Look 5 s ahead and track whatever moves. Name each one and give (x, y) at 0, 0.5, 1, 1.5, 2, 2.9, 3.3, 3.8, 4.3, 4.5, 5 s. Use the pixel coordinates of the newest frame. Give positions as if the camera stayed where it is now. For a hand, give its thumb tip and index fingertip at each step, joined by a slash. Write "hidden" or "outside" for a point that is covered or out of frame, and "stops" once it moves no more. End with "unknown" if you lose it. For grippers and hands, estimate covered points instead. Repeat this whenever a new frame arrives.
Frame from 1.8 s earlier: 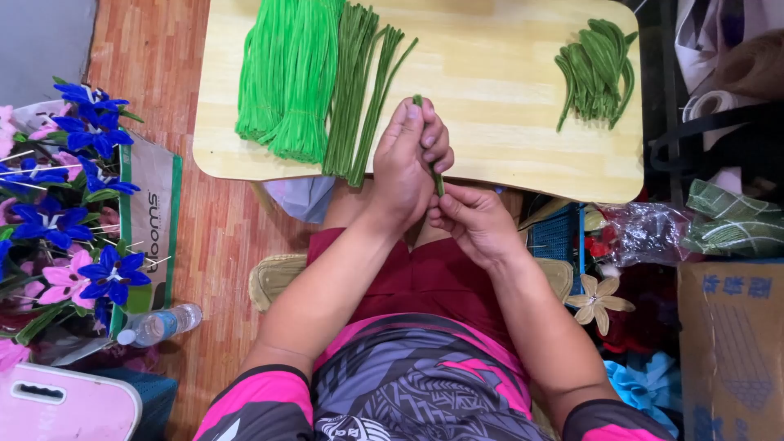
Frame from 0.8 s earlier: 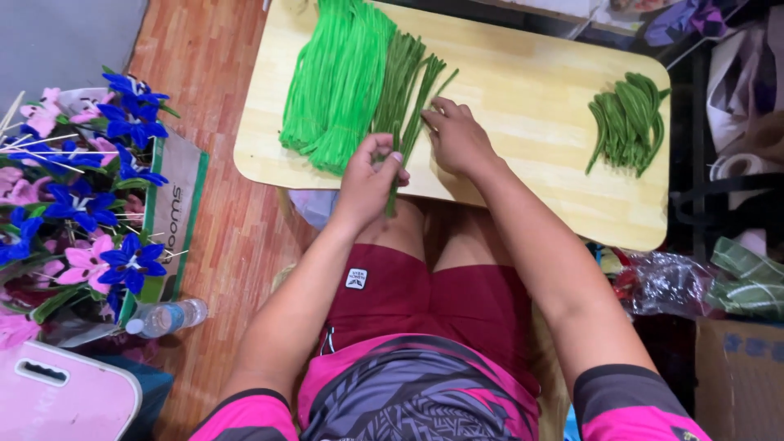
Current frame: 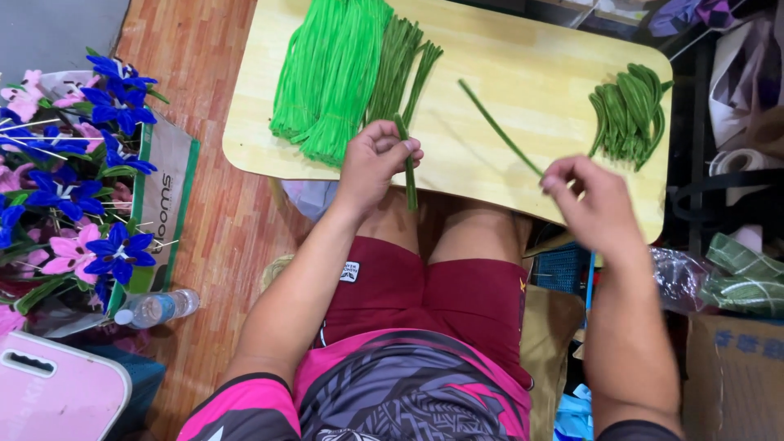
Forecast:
dark green pipe cleaner: (408, 165) (441, 186) (445, 185) (466, 175) (489, 224) (430, 250) (428, 248) (421, 246) (513, 228) (515, 225) (492, 223)
dark green pipe cleaner: (527, 159) (478, 252) (478, 260) (490, 273) (506, 241) (522, 289) (517, 297) (509, 304) (554, 225) (567, 224) (563, 225)
left hand: (413, 142)/(399, 137) (445, 162)/(440, 155) (452, 166)/(450, 157) (473, 183)/(465, 170) (487, 230)/(493, 223) (523, 256)/(512, 264) (517, 261)/(501, 270) (505, 266)/(486, 272) (509, 232)/(515, 242) (501, 230)/(511, 231) (507, 224)/(508, 221)
right hand: (548, 180)/(544, 179) (488, 275)/(486, 268) (487, 284)/(485, 277) (489, 280)/(488, 274) (505, 260)/(506, 253) (565, 195)/(556, 182) (545, 201)/(530, 200) (528, 204)/(520, 207) (634, 190)/(611, 184) (656, 191)/(631, 181) (693, 198)/(668, 191)

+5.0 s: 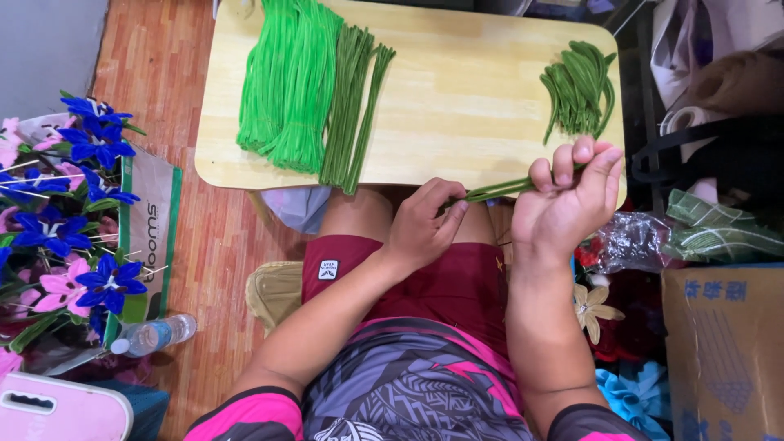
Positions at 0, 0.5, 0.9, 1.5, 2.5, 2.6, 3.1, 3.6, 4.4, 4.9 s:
dark green pipe cleaner: (451, 202) (422, 196) (421, 198) (420, 257) (399, 246) (401, 243) (397, 156) (416, 230) (456, 261) (455, 130)
dark green pipe cleaner: (502, 189) (481, 177) (525, 198) (513, 203) (462, 214) (461, 215) (532, 209) (478, 206) (469, 213) (457, 200)
left hand: (464, 201)/(465, 198) (437, 192)/(441, 189) (442, 201)/(446, 197) (427, 257)/(430, 238) (432, 214)/(441, 211) (432, 212)/(440, 208) (438, 193)/(441, 198) (435, 200)/(445, 192) (440, 209)/(444, 205) (442, 191)/(443, 194)
right hand: (621, 150)/(599, 147) (504, 164)/(525, 146) (444, 201)/(436, 192) (452, 238)/(454, 243) (446, 215)/(444, 220) (448, 215)/(446, 219) (450, 200)/(452, 203) (452, 201)/(448, 203) (454, 212)/(451, 210) (466, 185)/(446, 178)

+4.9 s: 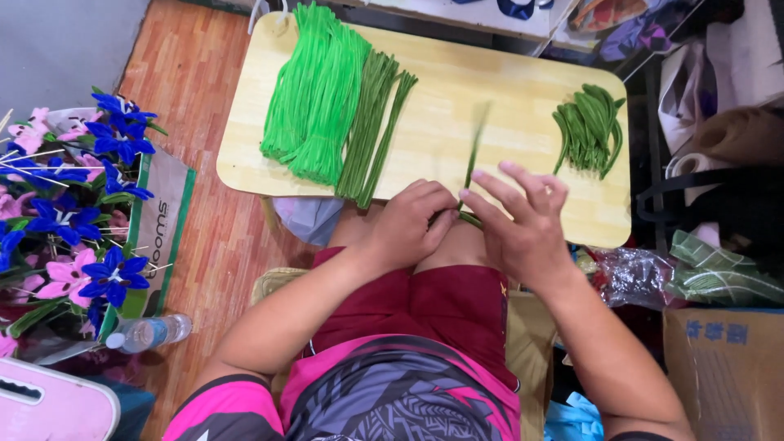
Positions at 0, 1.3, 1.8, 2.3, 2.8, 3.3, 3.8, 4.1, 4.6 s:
dark green pipe cleaner: (474, 153) (442, 259) (455, 241) (477, 247) (458, 241) (450, 209) (443, 202) (447, 191) (437, 174)
dark green pipe cleaner: (470, 219) (467, 234) (469, 226) (477, 247) (455, 229) (450, 209) (443, 202) (447, 191) (437, 174)
left hand: (457, 210)/(457, 212) (444, 206)/(450, 208) (446, 192)/(449, 191) (448, 211)/(453, 206) (438, 196)/(443, 197) (428, 179)/(432, 181) (413, 169)/(400, 156) (426, 168)/(395, 134) (452, 224)/(479, 186)
right hand: (482, 205)/(463, 197) (465, 207)/(460, 206) (458, 211)/(451, 210) (458, 224)/(453, 231) (456, 224)/(448, 227) (463, 218)/(453, 226) (467, 229)/(461, 246) (472, 217)/(466, 235) (469, 206)/(459, 226)

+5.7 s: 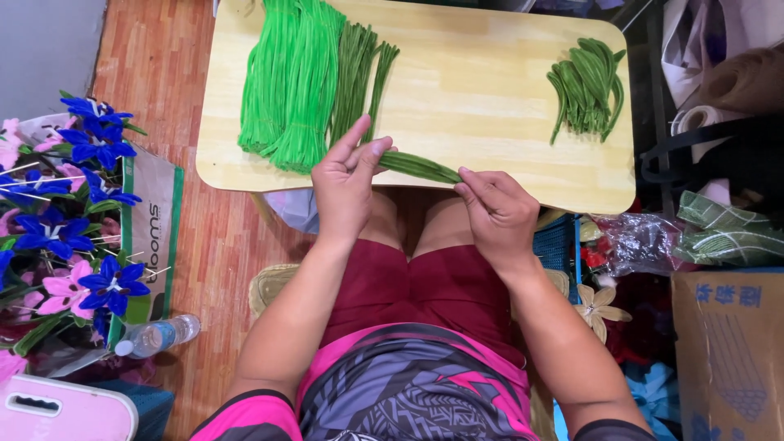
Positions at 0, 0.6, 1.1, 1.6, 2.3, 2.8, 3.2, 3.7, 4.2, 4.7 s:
dark green pipe cleaner: (416, 165) (440, 189) (445, 190) (450, 192) (454, 184) (447, 187) (455, 260) (429, 235) (431, 226) hidden
dark green pipe cleaner: (416, 165) (440, 189) (445, 190) (450, 192) (453, 184) (446, 187) (454, 258) (428, 233) (429, 225) hidden
left hand: (378, 145)/(363, 117) (450, 191)/(451, 183) (443, 190)/(437, 201) (441, 189)/(437, 196) (446, 182)/(434, 186) (440, 187)/(442, 191) (441, 260)/(434, 257) (442, 210)/(447, 221) (448, 220)/(449, 232) (451, 222)/(443, 218)
right hand: (457, 181)/(458, 172) (450, 190)/(449, 187) (448, 197)/(445, 194) (463, 190)/(463, 189) (452, 196)/(453, 200) (448, 196)/(448, 200) (451, 252)/(456, 259) (449, 210)/(453, 214) (459, 220)/(453, 221) (453, 217)/(448, 221)

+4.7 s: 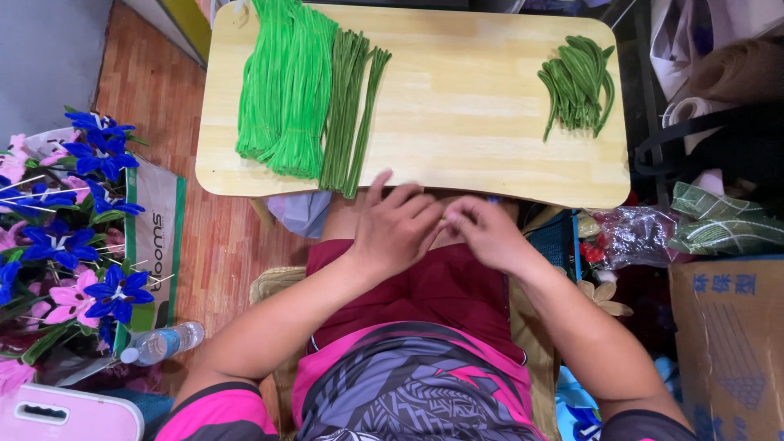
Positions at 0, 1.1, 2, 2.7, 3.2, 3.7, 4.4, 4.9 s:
dark green pipe cleaner: hidden (411, 164) (607, 54) (591, 64) stops
dark green pipe cleaner: hidden (411, 164) (607, 54) hidden hidden hidden hidden hidden
dark green pipe cleaner: hidden hidden hidden hidden (371, 121) (402, 116) (423, 165) (426, 189)
left hand: (444, 218)/(437, 214) (430, 169)/(432, 167) (371, 138)/(373, 134) (372, 139)/(373, 134) (363, 139)/(355, 131) (386, 158)/(385, 148) (397, 104)/(408, 105) (408, 124)/(416, 117)
right hand: (448, 214)/(443, 218) (443, 204)/(433, 217) (608, 90)/(600, 92) (440, 122)/(441, 118) (362, 128)/(369, 139) (403, 124)/(408, 112) (426, 174)/(418, 167) (442, 175)/(437, 179)

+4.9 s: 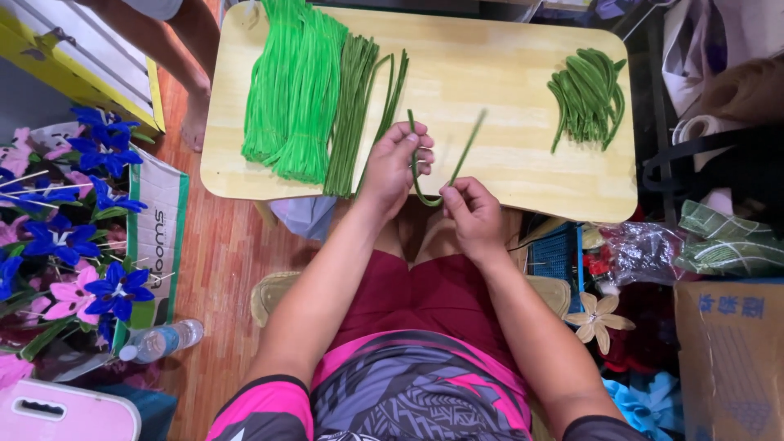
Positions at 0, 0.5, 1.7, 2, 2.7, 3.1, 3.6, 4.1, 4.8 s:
dark green pipe cleaner: (431, 202) (431, 184) (416, 194) (416, 198) (405, 192) (419, 184) (340, 158) (343, 157) (386, 149)
dark green pipe cleaner: (390, 113) (390, 113) (390, 113) (390, 113) (390, 113) (390, 113) (380, 127) (389, 100) (462, 210)
left hand: (415, 136)/(424, 130) (431, 155)/(445, 147) (379, 132)/(387, 160) (378, 137)/(381, 166) (350, 130)/(358, 156) (415, 189)/(410, 175) (343, 163)/(340, 152) (346, 162)/(346, 156) (395, 146)/(387, 145)
right hand: (447, 189)/(442, 192) (429, 208)/(429, 217) (424, 212)/(432, 206) (421, 215)/(426, 197) (425, 207)/(421, 202) (432, 189)/(428, 183) (379, 130)/(388, 136) (393, 113)/(400, 96) (463, 205)/(465, 234)

